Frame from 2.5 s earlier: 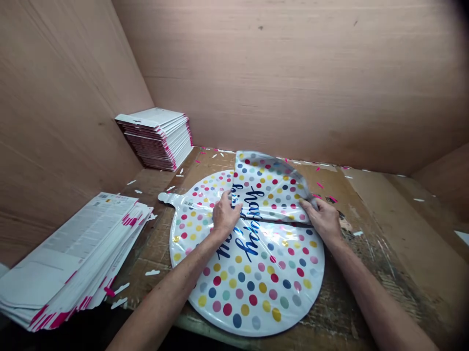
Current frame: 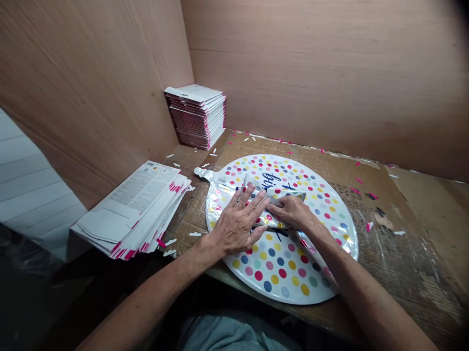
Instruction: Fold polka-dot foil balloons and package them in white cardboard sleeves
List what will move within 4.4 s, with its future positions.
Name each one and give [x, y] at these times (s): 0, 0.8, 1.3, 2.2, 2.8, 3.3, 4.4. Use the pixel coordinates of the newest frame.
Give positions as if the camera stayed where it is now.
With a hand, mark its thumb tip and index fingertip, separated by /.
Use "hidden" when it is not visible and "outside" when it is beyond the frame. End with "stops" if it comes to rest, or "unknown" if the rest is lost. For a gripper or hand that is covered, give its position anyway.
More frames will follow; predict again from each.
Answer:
polka-dot foil birthday balloon: [265, 213] [260, 221] [260, 222] [257, 217] [271, 251] [295, 266] [273, 256]
white cardboard sleeve: [126, 203] [126, 203] [126, 203] [126, 203] [135, 202] hidden [247, 197]
left hand: [259, 226]/[260, 203] [236, 219]/[256, 213] [235, 230]/[258, 221] [245, 200]/[238, 190] [158, 204]/[146, 203] unknown
right hand: [266, 205]/[283, 217] [285, 232]/[270, 226] [279, 236]/[264, 230] [259, 206]/[263, 204] [266, 228]/[276, 237] [292, 244]/[295, 253] [271, 227]/[275, 221]

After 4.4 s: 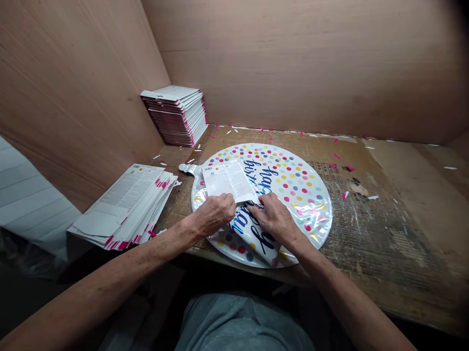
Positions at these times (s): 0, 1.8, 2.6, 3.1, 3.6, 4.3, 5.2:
white cardboard sleeve: [229, 183] [246, 197] [273, 201] [286, 222] [279, 233] [280, 229] [289, 232]
left hand: [226, 206]/[228, 211] [232, 188]/[254, 194] [262, 227]/[255, 205] [271, 225]/[276, 219] [282, 236]/[288, 222] [282, 234]/[285, 226] [274, 249]/[256, 232]
right hand: [251, 207]/[256, 202] [249, 232]/[236, 220] [262, 239]/[256, 226] [277, 273]/[263, 261] [288, 262]/[281, 256] [300, 298]/[301, 278] [307, 282]/[302, 272]

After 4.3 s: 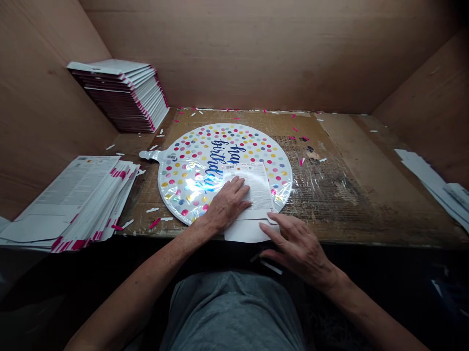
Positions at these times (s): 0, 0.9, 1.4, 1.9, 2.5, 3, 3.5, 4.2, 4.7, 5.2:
white cardboard sleeve: [248, 200] [256, 201] [214, 168] [188, 145] [175, 122] stops
polka-dot foil birthday balloon: [224, 172] [224, 172] [224, 172] [224, 172] [224, 172] [222, 179] [224, 179] [234, 182] [236, 177] [252, 179]
left hand: [250, 203]/[252, 196] [242, 216]/[225, 206] [211, 180]/[208, 181] [174, 146]/[174, 154] [184, 163]/[169, 151] [202, 218]/[193, 197] [158, 169]/[167, 166] [232, 265]/[224, 263] [243, 211]/[230, 224] [225, 193]/[206, 210]
right hand: [266, 251]/[267, 235] [272, 237]/[266, 229] [220, 191]/[222, 190] [193, 199]/[199, 203] [190, 182]/[201, 193] [155, 184]/[154, 184] [171, 168]/[172, 175] [256, 152]/[263, 156] [253, 175]/[249, 166] [294, 180]/[305, 161]

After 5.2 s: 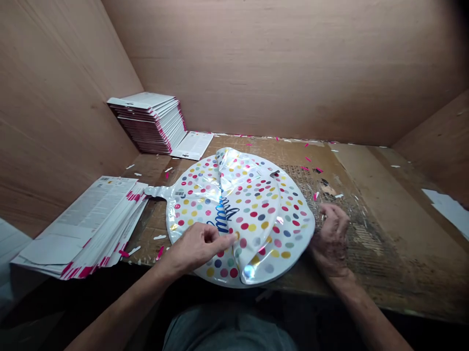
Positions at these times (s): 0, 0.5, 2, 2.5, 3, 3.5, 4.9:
polka-dot foil birthday balloon: [264, 216] [252, 213] [246, 181] [238, 178] [268, 181] [261, 207] [241, 217]
left hand: [236, 234]/[215, 250] [267, 231]/[265, 207] [201, 181]/[193, 168] [239, 194]/[235, 178] [224, 172]/[217, 166] [229, 204]/[223, 205] [205, 215]/[220, 199]
right hand: [309, 220]/[322, 201] [295, 213]/[277, 204] [275, 176]/[281, 180] [260, 189]/[245, 180] [290, 189]/[279, 187] [247, 232]/[245, 213] [252, 245]/[240, 233]

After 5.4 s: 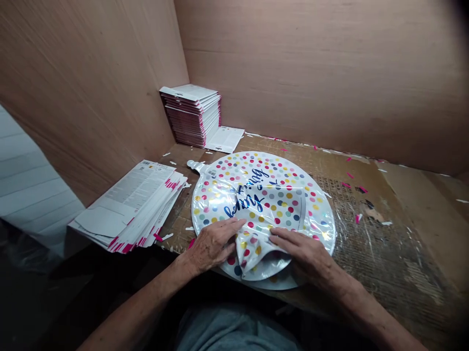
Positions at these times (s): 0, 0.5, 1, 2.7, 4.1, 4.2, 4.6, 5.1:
polka-dot foil birthday balloon: [267, 226] [266, 218] [264, 207] [252, 186] [284, 239] [285, 238] [284, 258] [255, 242]
white cardboard sleeve: [123, 198] [123, 198] [123, 198] [123, 198] [183, 202] [228, 210] [236, 217] [233, 194]
left hand: [237, 241]/[247, 226] [247, 221]/[250, 202] [241, 208]/[241, 207] [250, 196]/[240, 180] [216, 185]/[208, 196] [251, 198]/[239, 200] [232, 235]/[232, 221] [230, 219]/[229, 224]
right hand: [290, 249]/[271, 236] [263, 204]/[276, 215] [253, 225]/[246, 219] [249, 171]/[260, 168] [273, 216]/[276, 215] [277, 217]/[280, 218] [280, 232]/[276, 238] [259, 223]/[266, 201]

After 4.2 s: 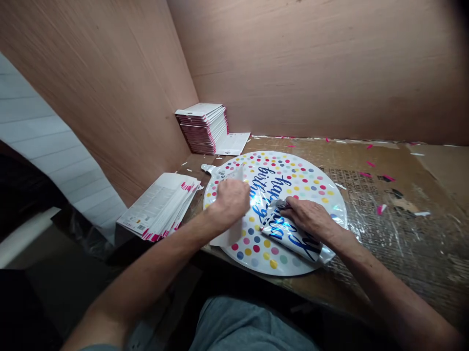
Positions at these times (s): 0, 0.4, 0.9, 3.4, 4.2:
polka-dot foil birthday balloon: [292, 231] [285, 247] [259, 234] hidden hidden
white cardboard sleeve: [231, 205] [242, 212] [237, 191] [261, 208] [282, 242]
left hand: [250, 192]/[241, 195] [237, 228]/[238, 216] [234, 214]/[235, 218] [244, 203]/[275, 209] [291, 232]/[295, 217]
right hand: [282, 211]/[286, 213] [280, 223]/[278, 229] [262, 216]/[267, 196] unknown

